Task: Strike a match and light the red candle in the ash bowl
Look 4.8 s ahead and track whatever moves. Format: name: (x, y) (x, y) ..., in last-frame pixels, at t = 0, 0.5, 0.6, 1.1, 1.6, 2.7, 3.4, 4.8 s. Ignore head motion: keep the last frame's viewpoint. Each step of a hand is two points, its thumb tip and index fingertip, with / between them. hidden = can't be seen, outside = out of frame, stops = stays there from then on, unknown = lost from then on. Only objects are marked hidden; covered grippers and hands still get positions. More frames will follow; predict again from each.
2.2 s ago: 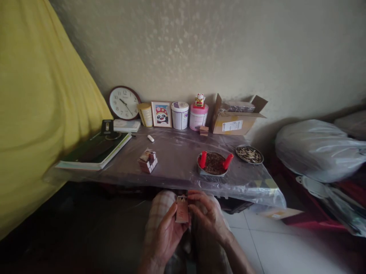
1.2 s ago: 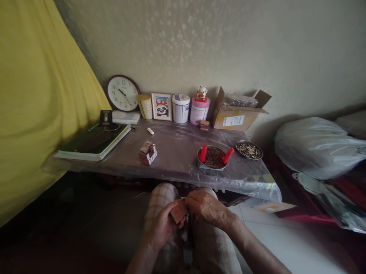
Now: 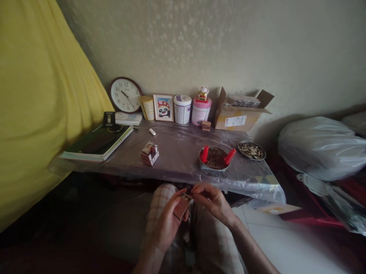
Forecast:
small reddish-brown matchbox: (181, 208) (181, 205) (181, 206) (186, 207) (190, 204) (202, 199) (208, 198) (205, 201)
wooden matchstick: (189, 196) hidden hidden hidden hidden (207, 197) (215, 196) (276, 175)
left hand: (180, 197)/(185, 190) (180, 196)/(180, 188) (181, 196)/(181, 190) (182, 196)/(185, 194) (184, 201)/(186, 195) (199, 202)/(200, 195) (204, 199)/(207, 193) (205, 200)/(203, 197)
right hand: (195, 194)/(194, 196) (181, 220)/(186, 195) (180, 223)/(186, 197) (186, 216)/(190, 199) (212, 199)/(210, 192) (212, 205)/(208, 201) (220, 204)/(216, 202) (284, 181)/(277, 178)

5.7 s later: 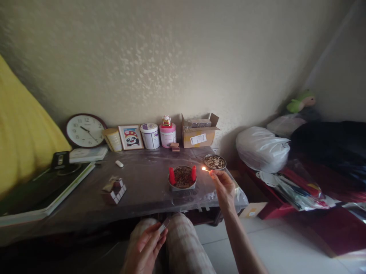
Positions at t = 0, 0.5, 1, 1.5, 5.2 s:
wooden matchstick: (207, 170) (202, 167) (199, 167) (198, 167) hidden
left hand: (159, 231)/(161, 225) (154, 233)/(156, 227) stops
right hand: (211, 173)/(212, 174) (205, 169)/(205, 169) (203, 168)/(202, 168) (201, 168)/(201, 168) (152, 230)/(151, 219)

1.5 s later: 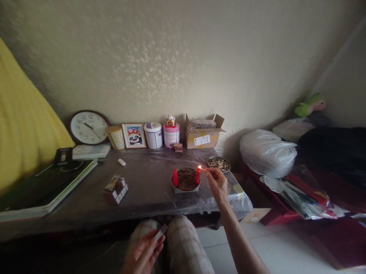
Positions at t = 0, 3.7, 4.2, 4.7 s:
small reddish-brown matchbox: (161, 232) hidden (153, 232) (150, 236)
right hand: (206, 171)/(205, 171) (154, 235)/(152, 222) (156, 235)/(155, 221) (157, 233)/(152, 225)

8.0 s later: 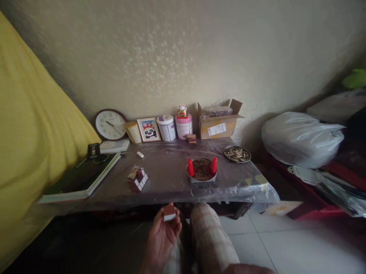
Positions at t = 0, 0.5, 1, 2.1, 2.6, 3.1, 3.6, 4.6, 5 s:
small reddish-brown matchbox: (169, 212) (168, 218) (170, 220) (180, 225) (184, 236) stops
left hand: (167, 213)/(171, 206) (163, 216)/(169, 207) (164, 216)/(170, 210) (172, 223)/(176, 211) (178, 225)/(186, 223) (177, 226)/(186, 224) (178, 227)/(187, 227) (179, 228)/(187, 216) (179, 227)/(186, 216)

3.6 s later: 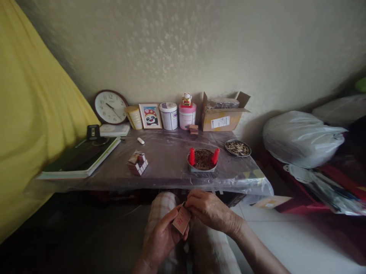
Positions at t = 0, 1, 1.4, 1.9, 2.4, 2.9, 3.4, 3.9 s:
small reddish-brown matchbox: (182, 219) (184, 220) (183, 218) (182, 217) (184, 210) (185, 213) (187, 215) (192, 213)
wooden matchstick: hidden hidden (186, 204) (187, 200) (190, 196) hidden hidden hidden
left hand: (178, 209)/(186, 210) (179, 211)/(187, 201) (178, 210)/(186, 200) (176, 209)/(184, 199) (177, 206)/(181, 192) (178, 209)/(180, 196) (181, 209)/(186, 203) (192, 218)/(190, 205)
right hand: (188, 205)/(187, 210) (192, 203)/(188, 208) (189, 201)/(186, 205) (192, 198)/(191, 203) (196, 206)/(194, 196) (188, 233)/(189, 195) (191, 230)/(191, 204) (198, 221)/(197, 201)

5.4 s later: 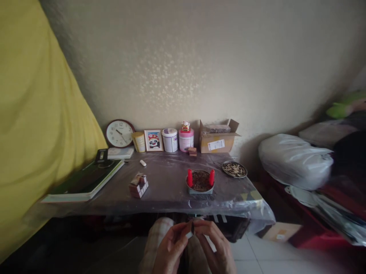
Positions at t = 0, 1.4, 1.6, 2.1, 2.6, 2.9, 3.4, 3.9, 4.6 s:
small reddish-brown matchbox: (189, 231) (197, 219) (198, 220) (196, 222) (196, 221) (196, 223) (198, 222) (201, 218) (173, 235)
wooden matchstick: (194, 227) (218, 209) (205, 219) (201, 219) (201, 218) (200, 219) (203, 218) (225, 205) (251, 191)
left hand: (187, 233)/(187, 226) (193, 219)/(197, 215) (193, 221)/(197, 217) (191, 225)/(195, 216) (192, 224)/(195, 217) (192, 224)/(195, 219) (194, 224)/(198, 219) (197, 219)/(201, 215) (169, 230)/(173, 226)
right hand: (199, 236)/(194, 236) (226, 216)/(223, 214) (212, 227)/(207, 227) (208, 226)/(203, 224) (209, 228)/(203, 225) (208, 228)/(203, 227) (212, 226)/(206, 225) (228, 209)/(223, 207) (256, 195)/(252, 193)

